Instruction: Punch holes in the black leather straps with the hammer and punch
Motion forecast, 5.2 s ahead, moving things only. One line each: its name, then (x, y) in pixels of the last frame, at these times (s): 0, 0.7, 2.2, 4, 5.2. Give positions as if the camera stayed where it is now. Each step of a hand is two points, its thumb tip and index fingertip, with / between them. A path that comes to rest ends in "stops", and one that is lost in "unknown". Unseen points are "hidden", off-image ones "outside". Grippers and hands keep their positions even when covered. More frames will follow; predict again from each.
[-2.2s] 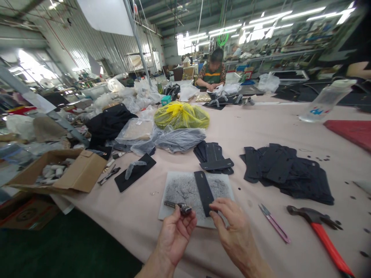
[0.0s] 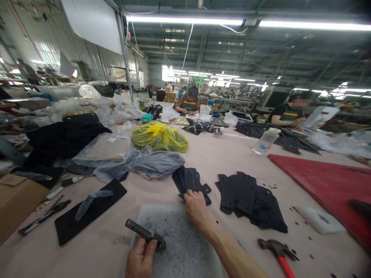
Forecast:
metal hole punch: (146, 233) (145, 234) (184, 210) (192, 210) (193, 208)
red-handled claw hammer: (284, 263) (284, 263) (284, 263) hidden (228, 218)
black leather strap: (198, 192) (192, 254) (188, 247) (188, 251) (188, 251)
left hand: (154, 240)/(155, 239) (156, 241)/(156, 241) (187, 214)/(191, 215) (189, 217)/(192, 217) (188, 218)/(190, 219)
right hand: (188, 199)/(186, 200) outside/(193, 273) (189, 272)/(188, 235) unknown

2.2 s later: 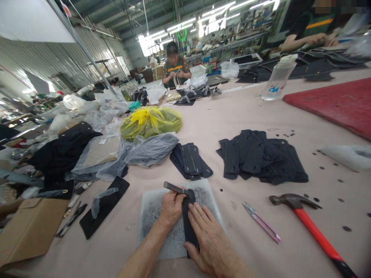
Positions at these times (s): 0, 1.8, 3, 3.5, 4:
metal hole punch: (179, 190) (188, 188) (189, 186) (189, 183) (187, 185)
red-handled claw hammer: (310, 225) hidden (214, 193) (229, 192) hidden

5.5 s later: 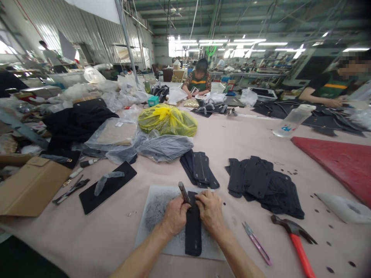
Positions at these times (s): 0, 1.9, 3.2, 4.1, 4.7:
metal hole punch: (184, 194) (184, 195) (181, 211) (189, 214) (191, 214)
black leather strap: (194, 223) (191, 223) (191, 205) stops
left hand: (187, 205)/(192, 203) (187, 205)/(190, 205) (187, 219)/(192, 219) (191, 221)/(196, 218) (190, 222)/(195, 220)
right hand: (200, 200)/(195, 199) outside/(222, 261) (200, 231)/(195, 213) (201, 231)/(197, 214) (232, 238)/(230, 221)

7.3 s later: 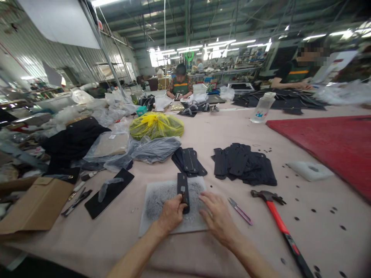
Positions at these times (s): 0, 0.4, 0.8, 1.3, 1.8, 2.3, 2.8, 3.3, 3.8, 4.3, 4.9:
metal hole punch: (184, 197) (164, 181) (171, 183) (173, 183) (175, 183) (175, 185) (174, 184) (175, 202) (174, 201) (175, 201) (179, 205)
left hand: (183, 204)/(187, 203) (172, 187)/(175, 188) (175, 190)/(179, 189) (176, 190)/(179, 189) (177, 191)/(180, 190) (176, 192)/(180, 191) (176, 191)/(180, 190) (177, 206)/(182, 204) stops
right hand: (208, 209)/(202, 198) (194, 210)/(186, 200) (193, 212)/(185, 207) (198, 225)/(194, 226) (189, 209)/(186, 215) (187, 204)/(184, 207) (187, 212)/(186, 212) (189, 218)/(185, 220) stops

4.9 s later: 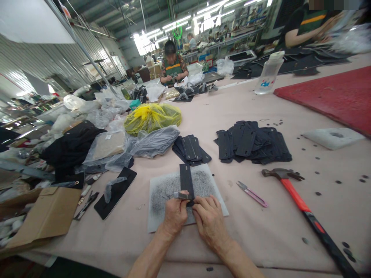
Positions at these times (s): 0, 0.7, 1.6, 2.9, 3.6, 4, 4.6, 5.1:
metal hole punch: (183, 197) (185, 194) (189, 193) (183, 193) (162, 186) (160, 188) hidden hidden
red-handled claw hammer: (299, 202) (294, 196) (220, 204) (280, 176) stops
black leather strap: (187, 185) (186, 184) (186, 184) (186, 184) (186, 185) (186, 182) (235, 140) (232, 138)
left hand: (183, 199)/(189, 194) (185, 200)/(189, 198) (185, 201)/(189, 201) (183, 199)/(187, 194) (169, 191)/(172, 193) (168, 191)/(171, 193) unknown
right hand: (197, 210)/(192, 212) (296, 212)/(306, 214) (241, 224)/(230, 202) (229, 199)/(221, 189) (189, 206)/(185, 196) (192, 198)/(192, 186) (232, 149)/(238, 137) (230, 153)/(226, 145)

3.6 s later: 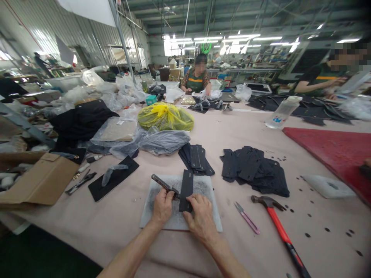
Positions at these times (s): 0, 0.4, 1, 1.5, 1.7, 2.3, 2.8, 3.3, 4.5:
metal hole punch: (165, 185) (162, 187) hidden hidden hidden (165, 185) (165, 185) (165, 185) (184, 183)
black leather strap: (187, 191) (186, 188) (242, 163) (238, 159) (234, 159) (237, 167) stops
black leather strap: (198, 158) (198, 158) (198, 158) (198, 158) (198, 158) (197, 157) (205, 178) (195, 207) (189, 215)
right hand: (187, 212)/(185, 201) (191, 206)/(193, 194) (239, 170)/(247, 161) (234, 173)/(231, 165) (238, 173)/(233, 164) (193, 161)/(198, 160) (209, 161)/(210, 162) (190, 188)/(190, 180) (189, 211)/(190, 198)

